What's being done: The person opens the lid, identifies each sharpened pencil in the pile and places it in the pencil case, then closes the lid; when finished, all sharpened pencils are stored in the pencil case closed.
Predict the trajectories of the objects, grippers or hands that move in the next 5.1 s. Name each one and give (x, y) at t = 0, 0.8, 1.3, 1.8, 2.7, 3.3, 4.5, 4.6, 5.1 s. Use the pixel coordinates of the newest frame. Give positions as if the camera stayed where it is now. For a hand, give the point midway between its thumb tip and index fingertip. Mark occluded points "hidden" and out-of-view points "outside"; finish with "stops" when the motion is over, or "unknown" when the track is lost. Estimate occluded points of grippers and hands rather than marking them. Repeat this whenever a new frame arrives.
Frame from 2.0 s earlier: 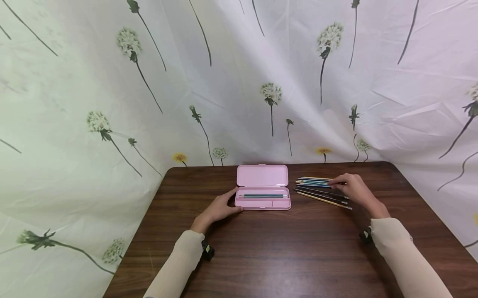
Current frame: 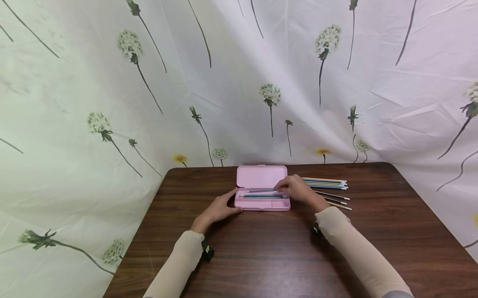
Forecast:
right hand: (266, 190) (261, 193) (259, 195) (261, 192) (292, 175) (314, 172) (323, 185) stops

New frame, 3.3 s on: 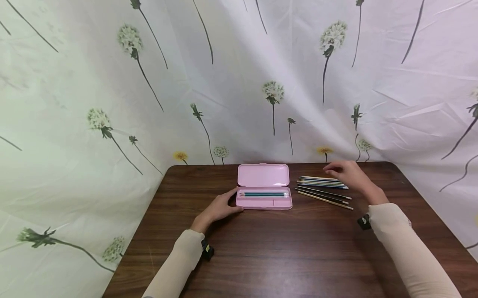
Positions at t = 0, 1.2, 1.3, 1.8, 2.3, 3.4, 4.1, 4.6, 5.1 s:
teal pencil: (322, 184) (322, 184) (322, 184) (321, 184) (322, 184) (321, 182) (311, 175) (294, 173) (277, 175)
right hand: (316, 171) (325, 185) (325, 185) (325, 186) (325, 188) (328, 187) (315, 176) (299, 174) (284, 174)

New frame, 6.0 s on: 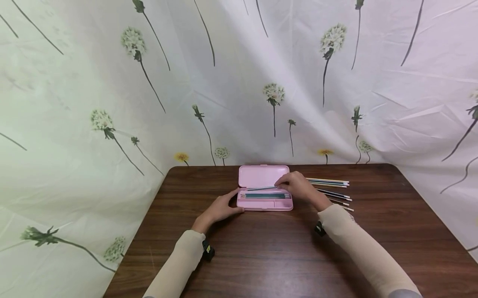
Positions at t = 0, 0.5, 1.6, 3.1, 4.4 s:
right hand: (267, 186) (264, 188) (264, 193) (313, 173) (330, 184)

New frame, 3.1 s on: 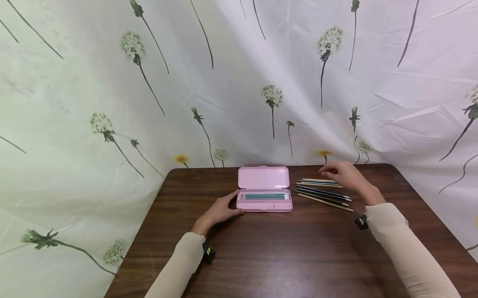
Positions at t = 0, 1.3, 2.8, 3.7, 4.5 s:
teal pencil: (322, 183) (322, 183) (321, 184) (312, 176) (278, 175)
right hand: (312, 173) (329, 184) (327, 186) (319, 178) (285, 175)

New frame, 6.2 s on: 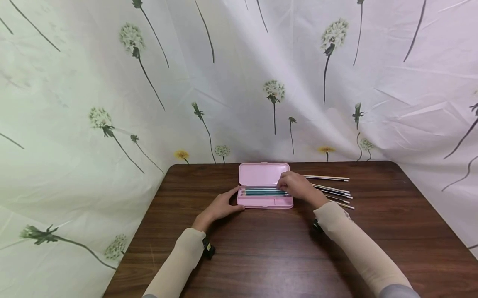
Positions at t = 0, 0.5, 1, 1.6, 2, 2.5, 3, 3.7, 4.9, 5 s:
right hand: (270, 188) (273, 182) (291, 170) (317, 164) (327, 167) (328, 175) stops

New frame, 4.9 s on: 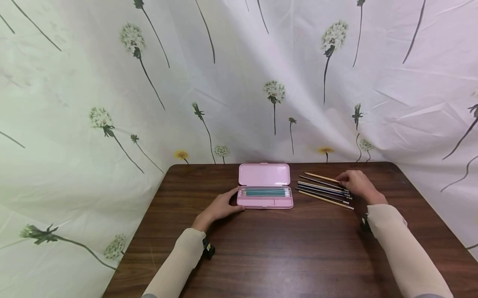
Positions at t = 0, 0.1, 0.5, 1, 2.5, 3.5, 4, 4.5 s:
yellow pencil: (325, 177) (324, 177) (319, 173) (309, 170) (266, 184) (265, 193) stops
right hand: (328, 181) (328, 180) (324, 175) (313, 172) (271, 184) (269, 188) (265, 167) (259, 166)

